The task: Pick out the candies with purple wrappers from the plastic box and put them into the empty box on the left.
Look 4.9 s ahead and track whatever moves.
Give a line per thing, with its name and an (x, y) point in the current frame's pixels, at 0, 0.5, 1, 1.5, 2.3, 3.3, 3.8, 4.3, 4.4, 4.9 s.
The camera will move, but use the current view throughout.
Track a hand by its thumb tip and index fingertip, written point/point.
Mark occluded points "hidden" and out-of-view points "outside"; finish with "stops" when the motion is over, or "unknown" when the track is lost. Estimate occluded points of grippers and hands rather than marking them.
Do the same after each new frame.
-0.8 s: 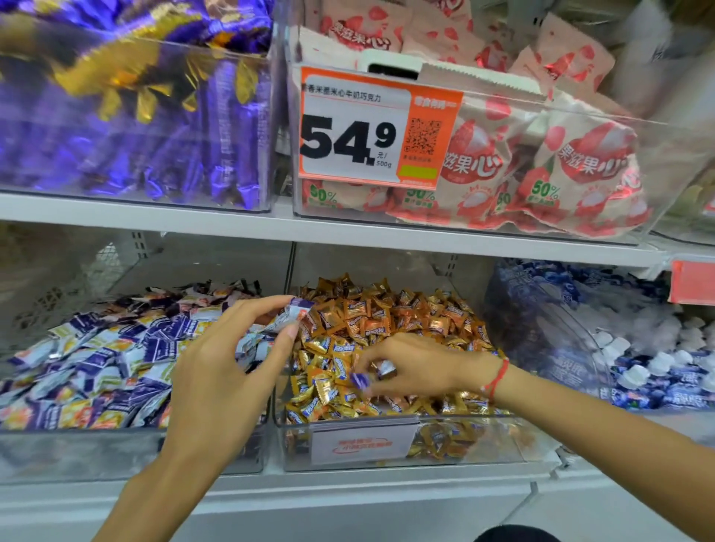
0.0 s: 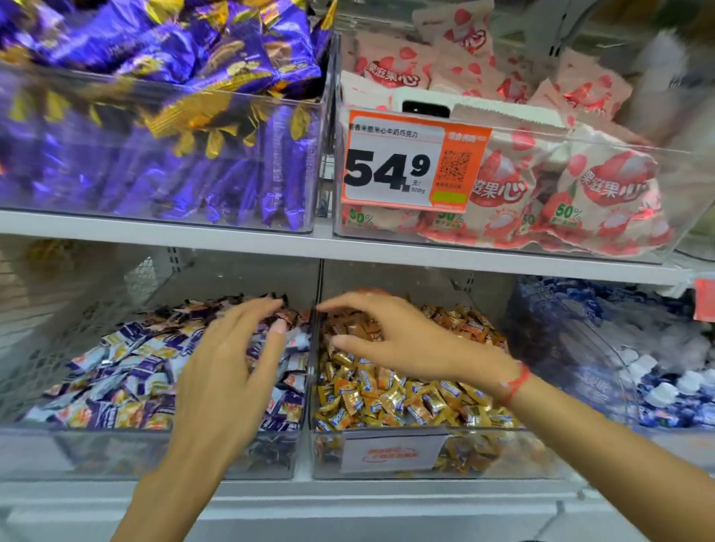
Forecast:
purple and white wrapped candy: hidden (395, 407) (430, 413) (427, 341) hidden hidden hidden hidden hidden hidden
left hand: (283, 321)/(283, 300) (329, 347)/(331, 329) (328, 345)/(332, 327) (336, 345)/(334, 321) (253, 335)/(251, 305) (336, 340)/(321, 313) (333, 339)/(321, 316) (328, 345)/(321, 314) (322, 334)/(318, 314) (296, 342)/(293, 320)
right hand: (330, 337)/(316, 303) (410, 410)/(389, 396) (434, 417)/(416, 398) (420, 341)/(413, 339) (440, 338)/(427, 336) (482, 370)/(462, 365) (363, 329)/(368, 307) (427, 369)/(412, 349) (430, 369)/(412, 350) (399, 366)/(388, 343)

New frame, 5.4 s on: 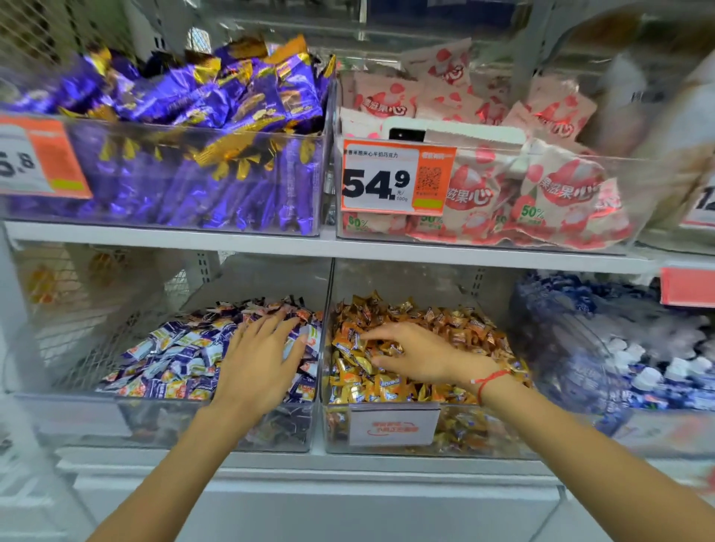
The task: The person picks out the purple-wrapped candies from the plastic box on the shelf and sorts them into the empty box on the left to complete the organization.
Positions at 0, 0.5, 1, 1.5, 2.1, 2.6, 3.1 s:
left hand: (304, 335)/(298, 314) (303, 345)/(301, 319) (302, 344)/(304, 319) (301, 344)/(303, 325) (302, 346)/(303, 327) (301, 347)/(302, 330) (303, 347)/(297, 333)
right hand: (368, 357)/(356, 332) (419, 347)/(407, 333) (351, 368)/(345, 366) (338, 366)/(326, 357) (363, 338)/(359, 344) (358, 321)/(369, 295) (360, 357)/(362, 324)

